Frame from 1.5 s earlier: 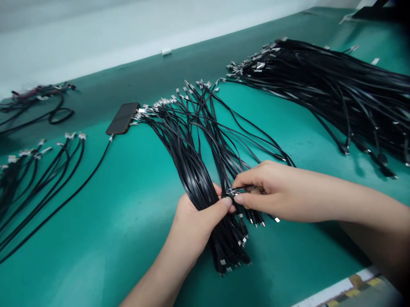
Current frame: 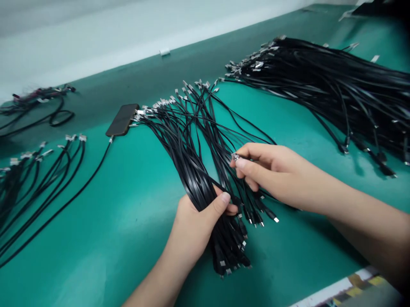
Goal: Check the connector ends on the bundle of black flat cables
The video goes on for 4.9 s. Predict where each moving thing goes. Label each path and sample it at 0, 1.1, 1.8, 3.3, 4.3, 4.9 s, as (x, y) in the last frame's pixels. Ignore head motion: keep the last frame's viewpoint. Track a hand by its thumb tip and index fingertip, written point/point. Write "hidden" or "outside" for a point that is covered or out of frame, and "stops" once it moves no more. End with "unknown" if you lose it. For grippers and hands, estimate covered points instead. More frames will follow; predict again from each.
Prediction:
bundle of black flat cables: (194, 179) (191, 180) (185, 178) (187, 172) stops
small metal clippers: (241, 159) (234, 208) (230, 209) (238, 156) (227, 182) (237, 177)
left hand: (230, 190)/(226, 199) (227, 196)/(220, 182) (225, 191)/(214, 186) (216, 189)/(220, 181) (228, 195)/(225, 188) (225, 193)/(217, 187)
right hand: (234, 160)/(235, 172) (232, 210)/(239, 221) (224, 214)/(227, 223) (234, 157)/(229, 165) (219, 182)/(221, 194) (232, 180)/(237, 192)

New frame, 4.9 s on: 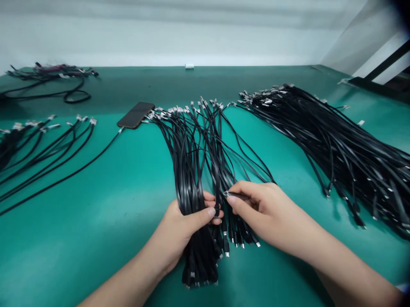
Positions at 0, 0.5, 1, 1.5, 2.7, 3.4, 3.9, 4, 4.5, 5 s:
bundle of black flat cables: (188, 179) (188, 178) (187, 179) (188, 179) (187, 179) (187, 181) (187, 181) (187, 180) (187, 183) (180, 181)
small metal clippers: (232, 195) (229, 206) (227, 207) (228, 207) (231, 197) (227, 203) (226, 204) (227, 200) (227, 206) (226, 200)
left hand: (219, 207)/(212, 200) (219, 206)/(211, 198) (219, 208)/(212, 200) (220, 206)/(212, 200) (218, 204)/(209, 196) (216, 203)/(210, 196) (217, 203)/(210, 196) (218, 203)/(210, 197) (212, 206)/(212, 196) (209, 216)/(211, 204)
right hand: (228, 197)/(229, 209) (224, 207)/(228, 223) (222, 208)/(230, 226) (222, 209)/(236, 229) (232, 197)/(223, 200) (229, 203)/(220, 205) (228, 203)/(220, 207) (232, 197)/(225, 199) (228, 204)/(221, 214) unknown

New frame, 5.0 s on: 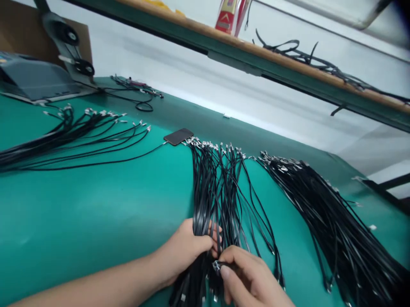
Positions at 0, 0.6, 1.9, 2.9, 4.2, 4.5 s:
bundle of black flat cables: (204, 205) (208, 212) stops
small metal clippers: (237, 239) (237, 233) (235, 252) (234, 252) stops
left hand: (218, 247)/(222, 237) (228, 265)/(220, 249) (230, 261)/(217, 243) (228, 260)/(217, 244) (231, 264)/(216, 241) (231, 265)/(216, 241)

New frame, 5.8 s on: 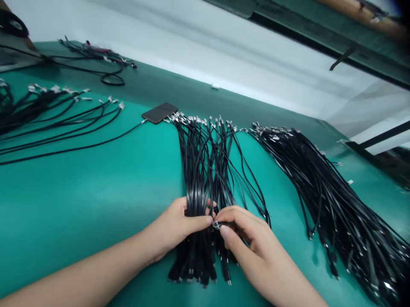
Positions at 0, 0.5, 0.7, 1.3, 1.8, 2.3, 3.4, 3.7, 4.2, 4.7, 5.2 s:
small metal clippers: (220, 226) (212, 242) (222, 221) (232, 203) (226, 215) (227, 214) (216, 230) (235, 204) (222, 212) (224, 208) (224, 215)
left hand: (217, 220)/(215, 209) (214, 217)/(212, 211) (217, 212)/(212, 208) (221, 227)/(211, 213) (220, 218)/(209, 211) (220, 220)/(209, 210) (216, 211)/(210, 208) (219, 222)/(212, 215) (220, 232)/(211, 222) (220, 232)/(208, 222) (223, 227)/(205, 217)
right hand: (221, 225)/(216, 234) (213, 237)/(208, 248) (222, 219)/(214, 226) (232, 203)/(224, 202) (225, 215)/(223, 225) (225, 216)/(223, 225) (216, 224)/(212, 230) (233, 204)/(229, 208) (222, 210)/(214, 209) (225, 206)/(220, 206) (221, 216)/(219, 223)

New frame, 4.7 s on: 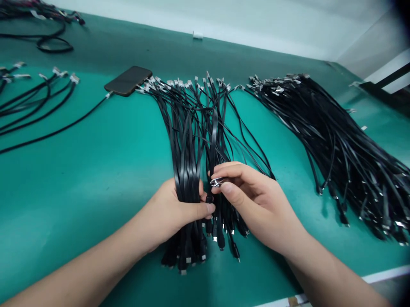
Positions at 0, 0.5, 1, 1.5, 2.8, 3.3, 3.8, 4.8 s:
small metal clippers: (220, 182) (222, 189) (220, 193) (222, 194) (220, 193) (219, 193) (219, 194) (220, 187)
left hand: (219, 208)/(203, 200) (221, 204)/(198, 196) (216, 207)/(199, 197) (217, 207)/(199, 197) (214, 200)/(199, 195) (214, 200)/(198, 195) (214, 200)/(199, 196) (208, 194)/(210, 183)
right hand: (220, 180)/(214, 181) (219, 191)/(217, 198) (219, 194)/(217, 201) (221, 193)/(219, 201) (218, 194)/(219, 204) (216, 193)/(218, 204) (218, 195)/(218, 205) (223, 188)/(213, 189)

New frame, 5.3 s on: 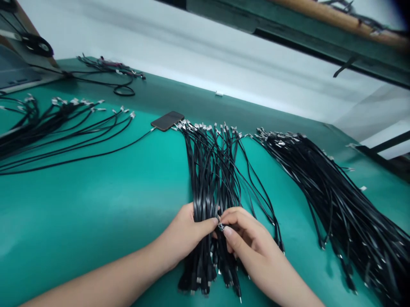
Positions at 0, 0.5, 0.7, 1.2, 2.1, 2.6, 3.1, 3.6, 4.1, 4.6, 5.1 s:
small metal clippers: (224, 228) (222, 243) (227, 232) (243, 207) (240, 209) (240, 213) (231, 224) (230, 225) (230, 226) (233, 219) (230, 224)
left hand: (225, 221)/(222, 215) (217, 216)/(219, 214) (214, 217)/(215, 214) (231, 238)/(219, 213) (228, 226)/(220, 213) (229, 228)/(219, 213) (228, 227)/(216, 213) (228, 226)/(216, 215) (228, 230)/(216, 215) (228, 227)/(216, 217) (227, 225)/(216, 216)
right hand: (225, 225)/(220, 232) (222, 237)/(219, 248) (227, 229)/(222, 235) (242, 207)/(236, 206) (242, 211)/(235, 208) (239, 215)/(232, 217) (231, 225)/(229, 236) (230, 225)/(227, 234) (231, 226)/(228, 237) (232, 220)/(233, 235) (229, 225)/(226, 233)

